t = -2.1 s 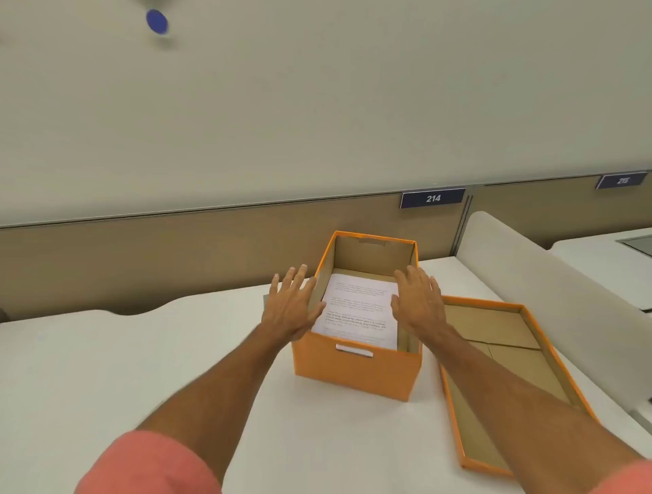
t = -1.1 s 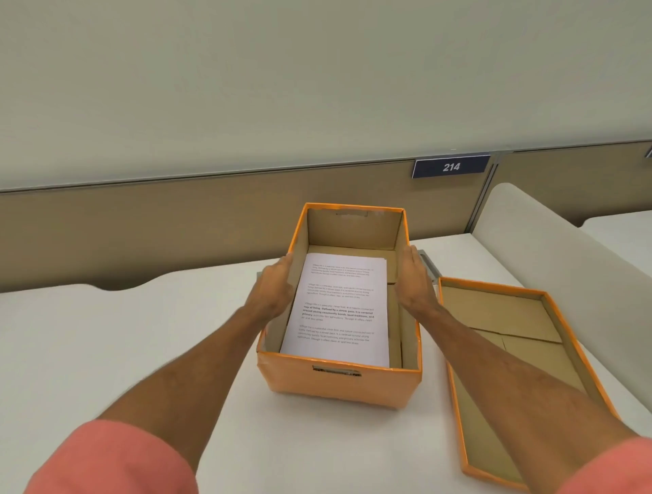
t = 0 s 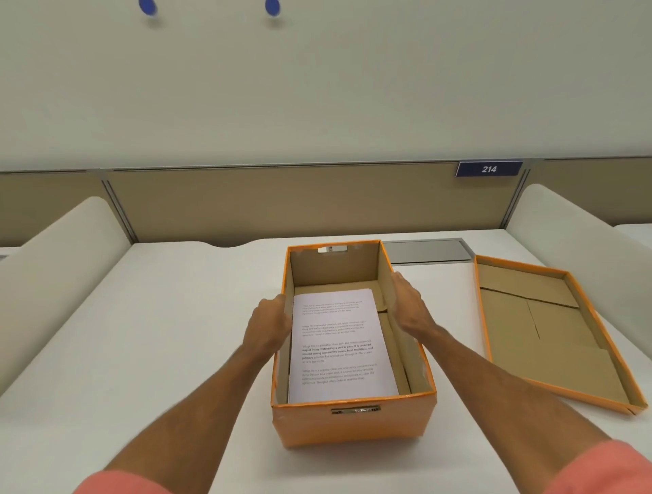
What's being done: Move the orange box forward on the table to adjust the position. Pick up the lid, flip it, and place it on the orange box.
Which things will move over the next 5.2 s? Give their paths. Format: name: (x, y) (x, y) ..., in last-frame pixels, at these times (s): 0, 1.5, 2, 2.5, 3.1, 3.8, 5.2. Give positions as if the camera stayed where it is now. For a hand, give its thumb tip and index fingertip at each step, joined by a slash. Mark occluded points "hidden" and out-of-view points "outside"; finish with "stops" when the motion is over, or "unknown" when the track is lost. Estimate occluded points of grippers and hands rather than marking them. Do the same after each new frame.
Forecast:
orange cardboard box: (348, 344) (349, 316) stops
orange box lid: (547, 329) (547, 329) (542, 327) (528, 297) (478, 215) (438, 165) (351, 307)
left hand: (289, 311)/(285, 303) (507, 319)/(500, 304) (503, 318)/(496, 304) (484, 276)/(486, 260) (436, 194)/(429, 177) (398, 160)/(379, 167) (289, 297)/(279, 293)
right hand: (399, 298)/(393, 272) (566, 325)/(574, 308) (571, 337)/(576, 332) (552, 314)/(562, 305) (472, 192)/(470, 195) (451, 111)/(449, 115) (396, 282)/(396, 286)

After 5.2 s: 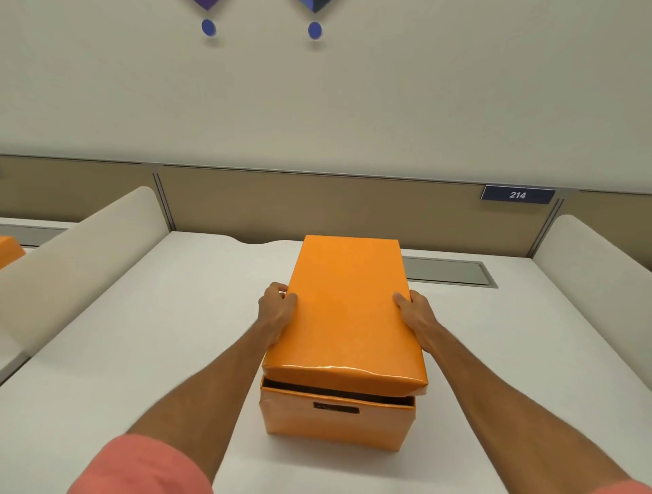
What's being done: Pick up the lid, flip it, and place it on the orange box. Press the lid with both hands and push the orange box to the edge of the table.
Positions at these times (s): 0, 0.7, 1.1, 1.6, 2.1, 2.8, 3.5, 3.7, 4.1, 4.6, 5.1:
orange cardboard box: (338, 413) (338, 413) (338, 413) (338, 413) (338, 413) (326, 407) (200, 323) (165, 305) (136, 288) (129, 281) (129, 275)
orange box lid: (347, 311) (344, 320) (342, 327) (341, 328) (342, 328) (330, 318) (222, 268) (196, 255) (172, 248) (168, 243) (167, 240)
left hand: (291, 293)/(284, 289) (323, 309)/(307, 286) (323, 318)/(305, 291) (324, 309)/(306, 283) (324, 311)/(306, 281) (306, 302)/(285, 276) (202, 254)/(189, 237) (178, 244)/(170, 228) (156, 236)/(152, 222) (161, 229)/(159, 217) (161, 226)/(159, 214)
right hand: (395, 293)/(396, 298) (365, 308)/(385, 290) (364, 315)/(386, 294) (360, 305)/(384, 283) (355, 306)/(383, 285) (345, 295)/(370, 275) (237, 246)/(266, 234) (209, 237)/(241, 226) (185, 231)/(217, 220) (180, 227)/(204, 217) (180, 224)/(203, 214)

